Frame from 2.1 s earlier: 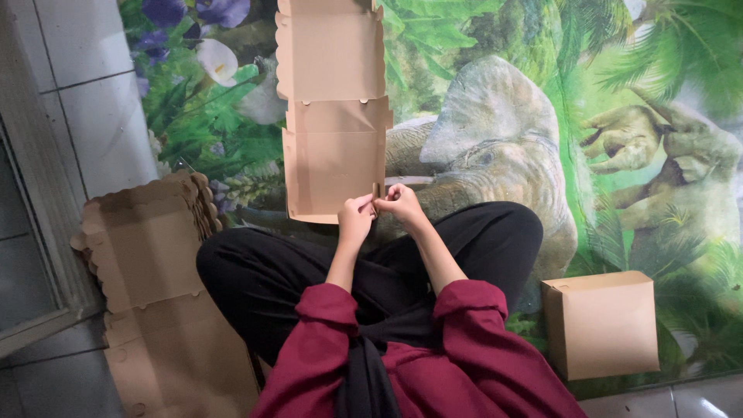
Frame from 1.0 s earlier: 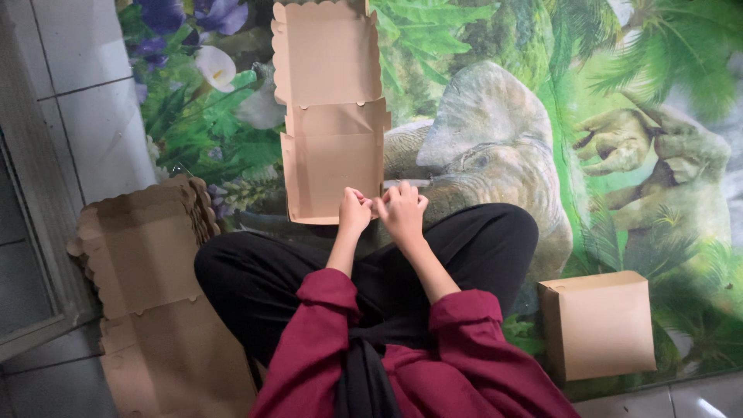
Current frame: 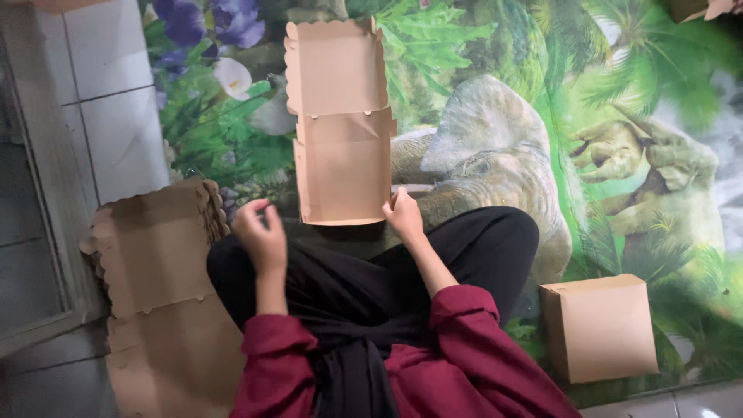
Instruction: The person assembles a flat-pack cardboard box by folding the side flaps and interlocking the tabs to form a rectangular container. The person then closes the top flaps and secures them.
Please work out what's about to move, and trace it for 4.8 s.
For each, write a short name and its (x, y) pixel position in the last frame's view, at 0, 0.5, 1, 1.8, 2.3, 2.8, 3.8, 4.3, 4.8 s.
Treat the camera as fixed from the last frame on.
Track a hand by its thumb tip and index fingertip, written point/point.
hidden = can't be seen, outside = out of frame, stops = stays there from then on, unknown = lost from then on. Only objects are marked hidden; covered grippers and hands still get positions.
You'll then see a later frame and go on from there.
brown cardboard box with scalloped lid: (341, 129) (343, 137) (354, 145) (358, 140) (356, 146) (366, 151) (357, 146) stops
left hand: (269, 209)/(264, 204) (227, 239)/(222, 239) (224, 245)/(222, 244) (338, 194)/(324, 180) (322, 194)/(318, 178) (324, 188)/(313, 170) (325, 177)/(316, 175) stops
right hand: (387, 205)/(394, 204) (389, 213)/(393, 226) (412, 206)/(418, 203) (323, 151)/(325, 149) (330, 172)/(329, 163) (326, 185)/(327, 169) (317, 180)/(318, 173) (313, 183)/(318, 180) (317, 182)/(322, 181)

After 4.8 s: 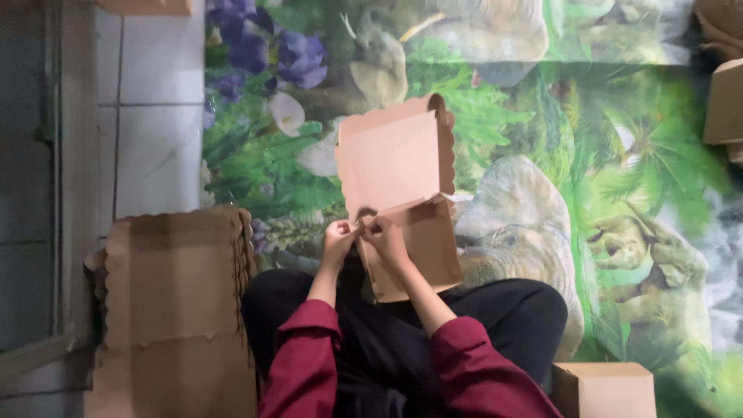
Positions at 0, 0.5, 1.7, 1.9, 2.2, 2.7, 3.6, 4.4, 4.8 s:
left hand: (365, 223)/(352, 222) (369, 225)/(358, 223) (363, 219)/(358, 221) (366, 222)/(359, 221) (368, 225)/(357, 228) (359, 225)/(354, 229) (372, 231)/(359, 226) (452, 271)/(443, 253) (451, 241)/(446, 229)
right hand: (363, 231)/(366, 231) (369, 228)/(374, 223) (369, 223)/(372, 223) (370, 225)/(369, 226) (369, 224)/(367, 225) (388, 234)/(387, 231) (450, 219)/(449, 217) (446, 223)/(447, 213) (450, 217)/(448, 215)

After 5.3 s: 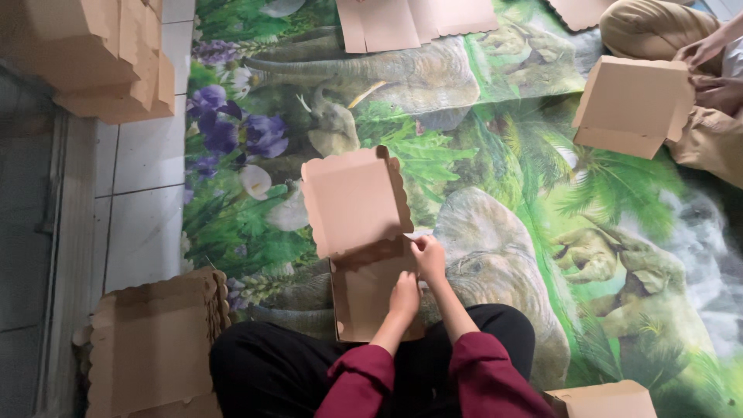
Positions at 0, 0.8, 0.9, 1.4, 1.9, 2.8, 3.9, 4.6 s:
brown cardboard box with scalloped lid: (365, 244) (363, 250) (363, 250) (361, 252) (361, 255) (359, 258) stops
left hand: (418, 290)/(415, 280) (416, 288)/(419, 290) (410, 288)/(413, 295) (406, 260)/(399, 262) (399, 266)/(396, 265) stops
right hand: (411, 242)/(412, 242) (395, 253)/(399, 252) (398, 258)/(402, 257) (403, 273)/(407, 272) (408, 267)/(419, 258) (402, 265)/(408, 258) (398, 265)/(401, 264) (399, 268)/(402, 267)

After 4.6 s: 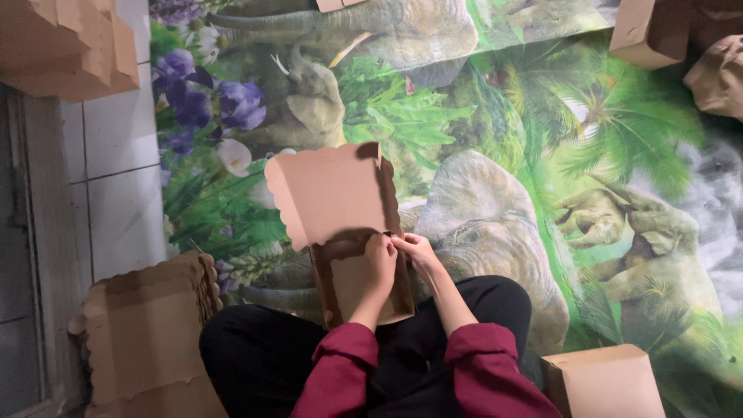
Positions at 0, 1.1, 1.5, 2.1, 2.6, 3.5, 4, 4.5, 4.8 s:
left hand: (388, 243)/(388, 244) (389, 246)/(387, 245) (386, 246)/(386, 244) (390, 247)/(390, 245) (389, 238)/(383, 238) (385, 242)/(384, 240) (382, 243)/(382, 242) (376, 253)/(375, 250) (324, 287)/(319, 282)

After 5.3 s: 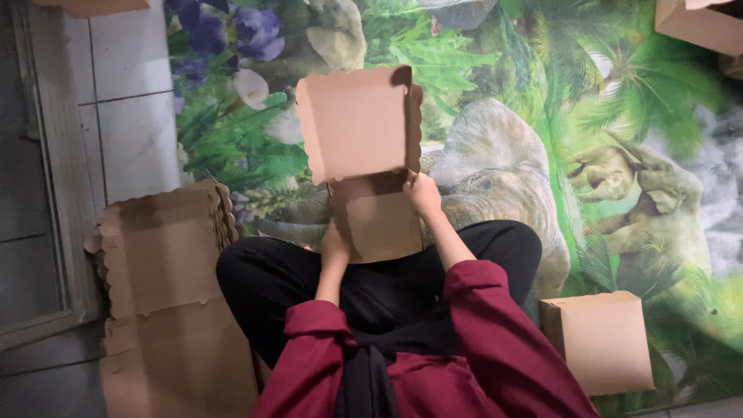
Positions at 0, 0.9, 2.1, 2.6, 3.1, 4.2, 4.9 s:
brown cardboard box with scalloped lid: (367, 170) (368, 169) (376, 195) (379, 212) (400, 173) stops
left hand: (341, 240)/(336, 218) (338, 237)/(333, 214) (337, 230)/(332, 210) (335, 232)/(337, 230) (382, 201)/(380, 196) (374, 229)/(375, 225) (383, 226)/(381, 226)
right hand: (407, 184)/(412, 188) (403, 183)/(409, 200) (437, 151)/(420, 139) (434, 231)/(424, 221) (424, 237)/(443, 211) (390, 233)/(394, 230) (391, 224)/(394, 226)

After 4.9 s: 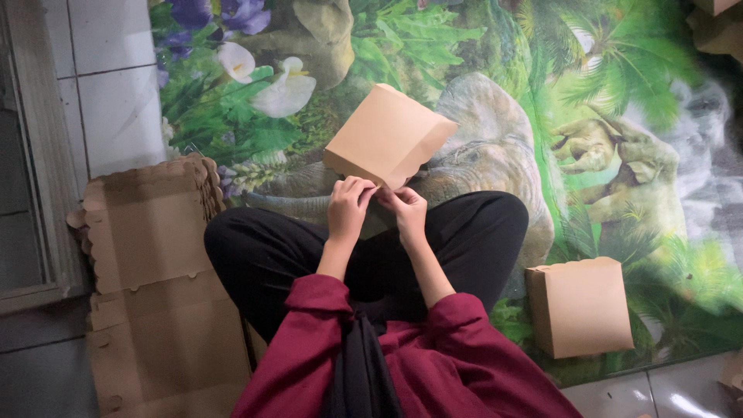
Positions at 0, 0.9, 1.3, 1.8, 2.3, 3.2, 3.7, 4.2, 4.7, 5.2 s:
left hand: (375, 190)/(373, 189) (372, 188)/(371, 186) (372, 186)/(367, 184) (374, 188)/(369, 186) (375, 186)/(367, 183) (376, 187)/(371, 189) (362, 187)/(355, 185) (371, 188)/(369, 188) stops

